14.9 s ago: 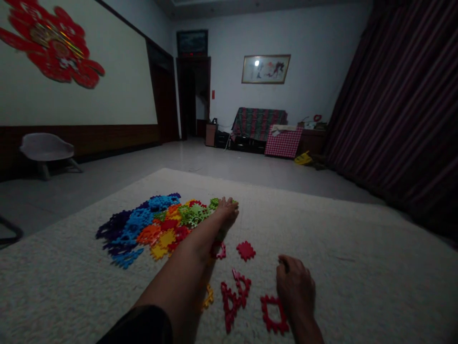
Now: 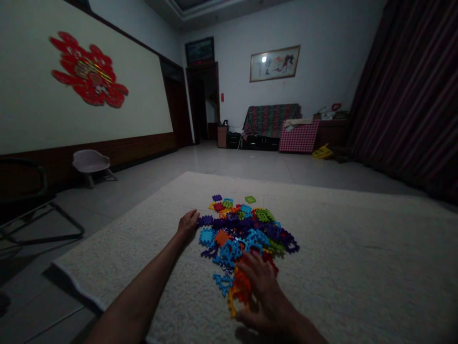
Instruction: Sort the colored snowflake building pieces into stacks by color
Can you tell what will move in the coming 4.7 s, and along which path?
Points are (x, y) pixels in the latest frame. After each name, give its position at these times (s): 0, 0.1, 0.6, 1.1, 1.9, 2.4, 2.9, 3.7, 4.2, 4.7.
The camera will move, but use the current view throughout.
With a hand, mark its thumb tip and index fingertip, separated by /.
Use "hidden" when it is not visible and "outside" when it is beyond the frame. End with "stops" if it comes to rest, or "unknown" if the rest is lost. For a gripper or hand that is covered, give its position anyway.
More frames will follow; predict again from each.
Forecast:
pile of colored snowflake pieces: (243, 239) (243, 238) (246, 236) (248, 231) (251, 233) (250, 233) (250, 226) (248, 221) (245, 216) (242, 227)
left hand: (202, 213)/(201, 211) (207, 214)/(207, 211) (224, 209)/(227, 209) (238, 194)/(239, 200) (235, 251)/(234, 228) (234, 292)/(239, 249) (251, 262)/(250, 233) (260, 240)/(257, 219) (261, 241)/(261, 229) (224, 193)/(222, 197)
right hand: (239, 310)/(237, 264) (236, 316)/(233, 270) (248, 260)/(245, 243) (261, 214)/(260, 204) (282, 231)/(291, 223) (278, 224)/(285, 220) (272, 212)/(276, 210) unknown

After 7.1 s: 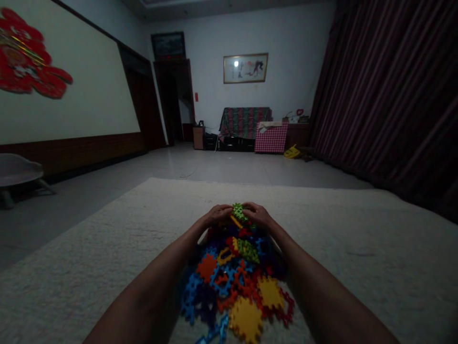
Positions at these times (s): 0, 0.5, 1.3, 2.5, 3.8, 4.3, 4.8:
orange triangle piece: hidden hidden hidden hidden (253, 278) (260, 275) (304, 256)
left hand: (233, 210)/(235, 213) (203, 224)/(207, 227) (212, 219)/(216, 220) (219, 221)/(224, 219) (232, 246)/(237, 244) (231, 245)/(237, 246) (227, 243)/(234, 243)
right hand: (243, 211)/(240, 208) (269, 229)/(266, 223) (252, 231)/(252, 224) (269, 228)/(264, 224) (253, 273)/(248, 271) (263, 265)/(259, 259) (306, 250)/(313, 240)

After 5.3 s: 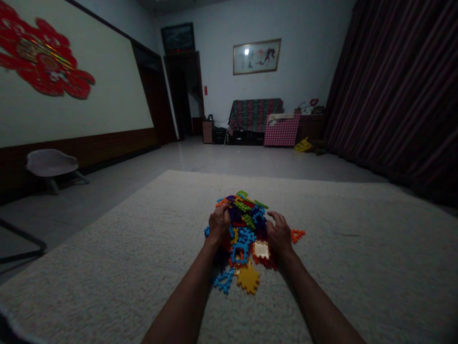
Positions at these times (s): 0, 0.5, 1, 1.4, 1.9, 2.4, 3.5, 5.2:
orange triangle piece: (222, 204) (225, 202) (225, 202) (237, 193) (268, 201) (268, 201) (268, 201) hidden
left hand: (225, 211)/(230, 206) (223, 202)/(223, 199) (223, 203)/(224, 201) (237, 193)/(236, 191) (242, 202)/(244, 200) (244, 215)/(247, 211) (236, 210)/(236, 205) (213, 222)/(213, 217)
right hand: (269, 221)/(265, 214) (257, 217)/(256, 212) (258, 216)/(256, 212) (257, 215)/(255, 210) (257, 215)/(255, 211) (262, 210)/(258, 208) (241, 198)/(236, 190) (287, 239)/(285, 226)

